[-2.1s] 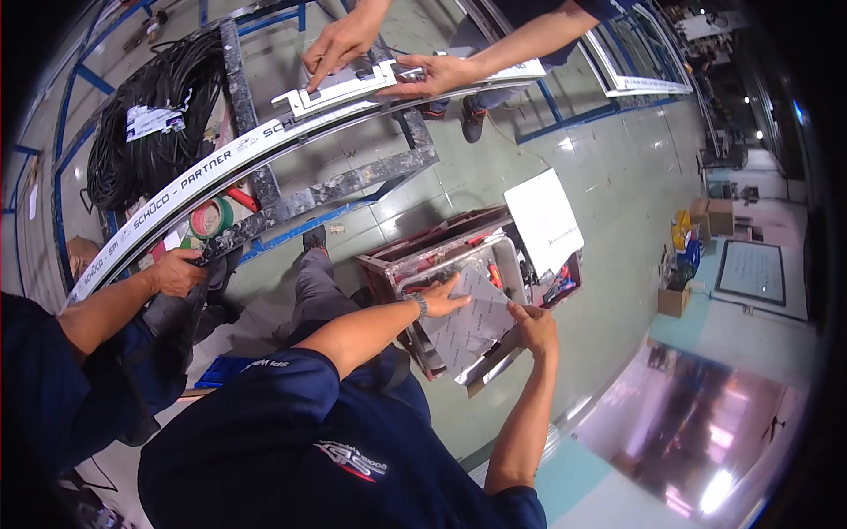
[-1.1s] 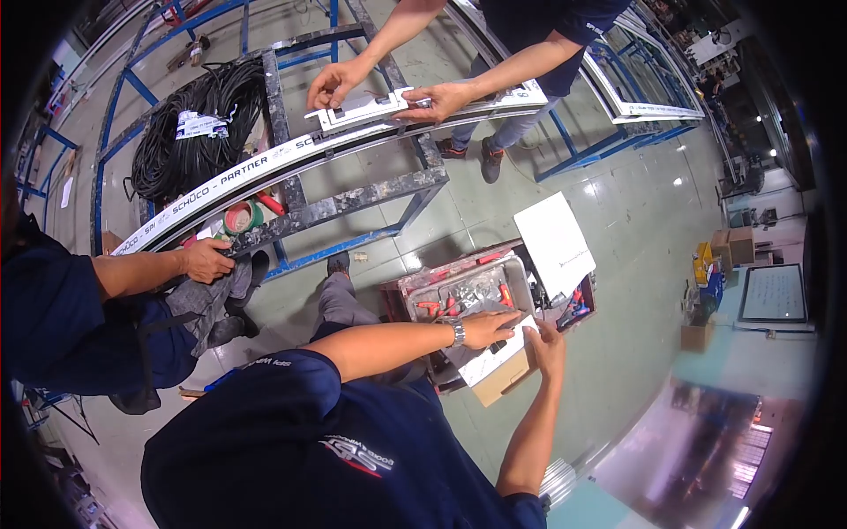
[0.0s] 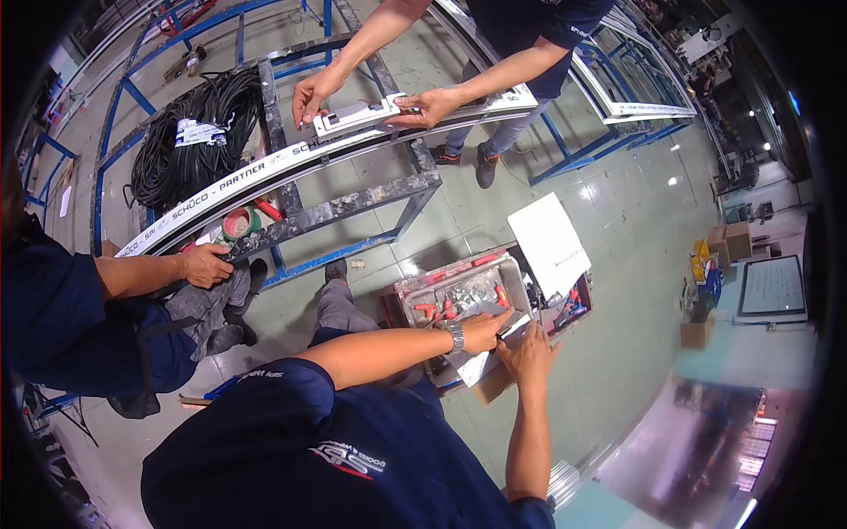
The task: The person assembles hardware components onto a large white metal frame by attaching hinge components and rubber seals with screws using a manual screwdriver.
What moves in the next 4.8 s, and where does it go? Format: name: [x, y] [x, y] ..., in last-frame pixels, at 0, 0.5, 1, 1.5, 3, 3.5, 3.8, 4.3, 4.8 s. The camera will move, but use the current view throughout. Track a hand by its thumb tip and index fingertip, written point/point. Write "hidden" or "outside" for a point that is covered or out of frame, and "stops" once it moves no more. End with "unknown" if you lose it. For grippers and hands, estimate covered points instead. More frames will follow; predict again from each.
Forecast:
white patterned cardboard box: [487, 357] [487, 360] [482, 361] [484, 363] [484, 350] [487, 350] [502, 352] [508, 342] [510, 356]
left hand: [491, 339]/[510, 304] [490, 338]/[511, 305] [491, 338]/[525, 309] [494, 338]/[520, 307] [497, 336]/[523, 309] [514, 322]/[522, 308] [519, 324]/[519, 311] [511, 324]/[515, 317] [519, 335]/[523, 320]
right hand: [504, 342]/[537, 321] [505, 339]/[530, 326] [514, 332]/[528, 325] [515, 333]/[527, 325] [521, 325]/[540, 307] [519, 334]/[536, 330] [502, 354]/[518, 351] [482, 375]/[491, 376] [489, 381]/[492, 380]

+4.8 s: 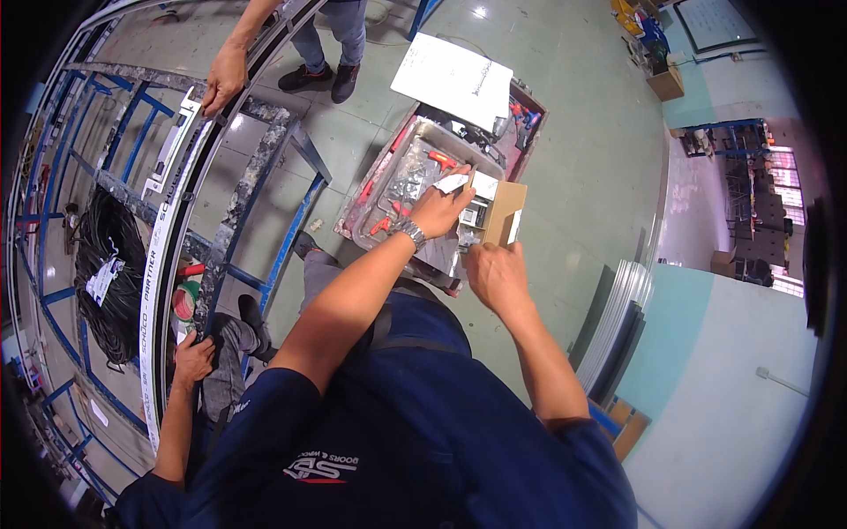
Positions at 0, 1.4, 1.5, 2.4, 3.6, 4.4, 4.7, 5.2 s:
white patterned cardboard box: [479, 222] [450, 246] [456, 256] [481, 211] [449, 182] [466, 171] [483, 137] [484, 125]
long metal hex key: hidden hidden hidden hidden hidden [362, 161] [257, 211] [112, 319]
left hand: [472, 195]/[467, 175] [476, 192]/[475, 178] [487, 197]/[483, 181] [433, 221]/[422, 212] [389, 221]/[389, 220] [371, 174]/[372, 180] [225, 203]/[236, 198] [117, 323]/[116, 314]
right hand: [475, 263]/[477, 259] [489, 210]/[487, 199] [496, 216]/[496, 204] [504, 240]/[506, 235] [500, 179]/[495, 184] [484, 210]/[471, 217] [494, 185]/[481, 189] [468, 243]/[467, 252]

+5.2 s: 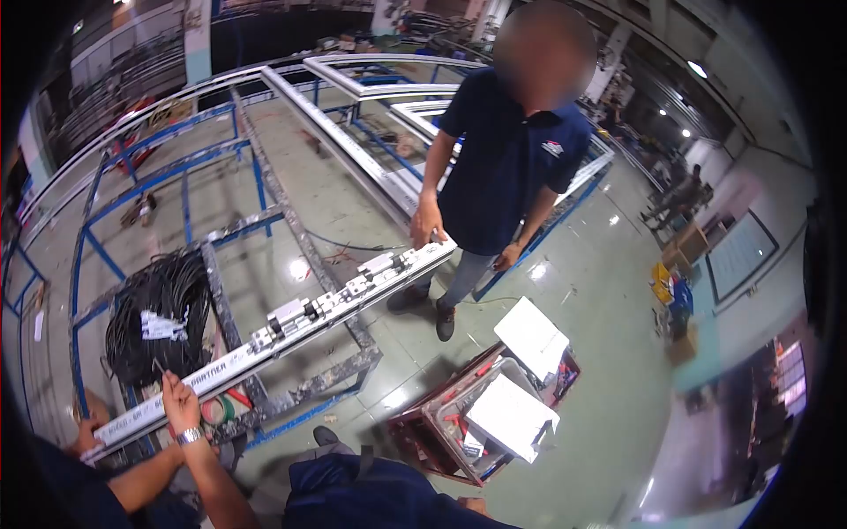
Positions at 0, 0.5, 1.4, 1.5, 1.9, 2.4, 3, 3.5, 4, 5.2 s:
long metal hex key: [160, 369] [318, 386] [332, 324] [328, 318] [322, 315] [318, 317] stops
left hand: [161, 376]/[166, 371] [300, 400]/[307, 404] [301, 328]/[308, 326] [305, 324]/[311, 323] [295, 320]/[304, 320] stops
right hand: [460, 494]/[457, 499] [341, 386]/[336, 384] [351, 318]/[354, 317] [348, 313]/[350, 311] [342, 310]/[341, 306] [334, 304]/[337, 309] [330, 302]/[337, 299] [328, 295]/[337, 306] [331, 309]/[338, 303] [335, 312]/[331, 306]

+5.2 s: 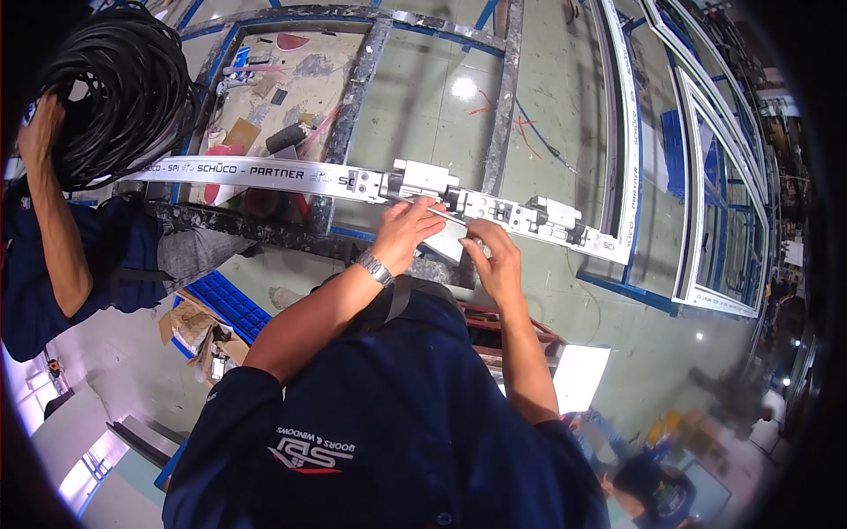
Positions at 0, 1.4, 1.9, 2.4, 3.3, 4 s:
right hand: [475, 238]/[477, 227] [464, 213]/[468, 215] [461, 205]/[463, 203] [463, 210]/[466, 208] [466, 211]/[467, 209] [470, 213]/[470, 213]

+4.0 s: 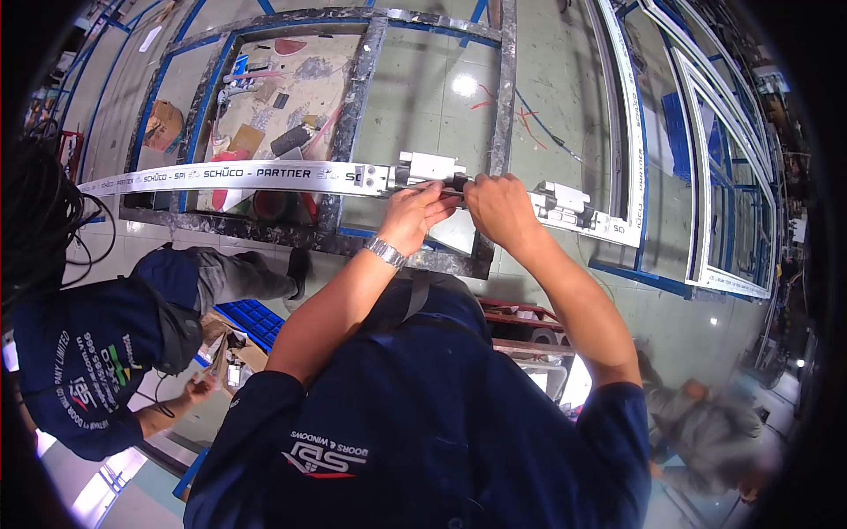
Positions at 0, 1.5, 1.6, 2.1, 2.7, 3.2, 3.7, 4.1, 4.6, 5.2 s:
long metal hex key: [451, 193] [451, 203] [451, 204] [457, 207] [463, 216] [433, 207] [430, 213] [432, 204] [434, 193] [404, 190]
left hand: [436, 184]/[445, 186] [442, 192]/[448, 195] [441, 190]/[447, 194] [446, 194]/[451, 197] [448, 201]/[451, 205] [402, 193]/[400, 182] [435, 184]/[436, 176] [451, 198]/[449, 194] [425, 176]/[425, 158] [347, 190]/[346, 177]
right hand: [478, 200]/[479, 200] [476, 205]/[480, 208] [475, 210]/[480, 212] [483, 219]/[485, 222] [486, 225]/[487, 227] [468, 228]/[468, 231] [423, 245]/[419, 247] [392, 207]/[390, 200] [399, 194]/[389, 194] [399, 187]/[390, 197]

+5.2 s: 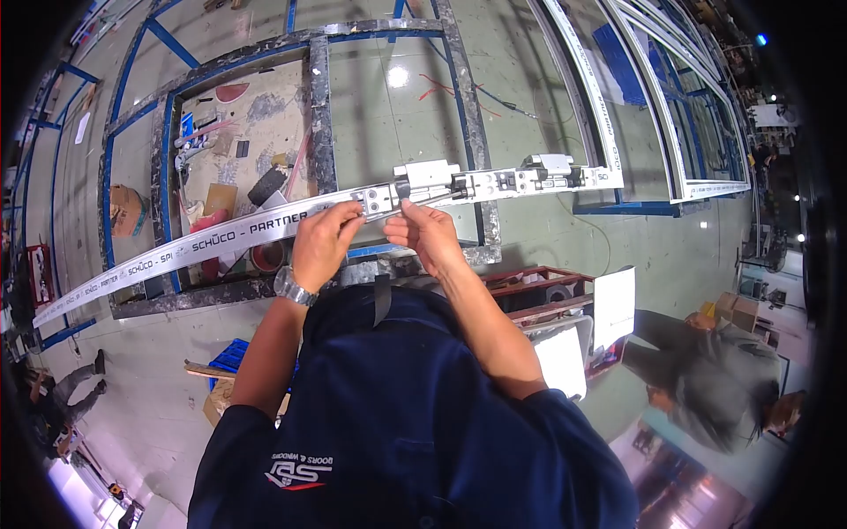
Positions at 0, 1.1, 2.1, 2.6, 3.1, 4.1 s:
left hand: [360, 222]/[354, 209] [365, 223]/[359, 216] [355, 214]/[362, 222] [365, 222]/[368, 223] [362, 209]/[368, 215] [362, 210]/[360, 201]
right hand: [406, 203]/[398, 214] [418, 200]/[410, 210] [429, 196]/[420, 201] [430, 197]/[428, 206] [433, 194]/[430, 201] [436, 193]/[436, 202]

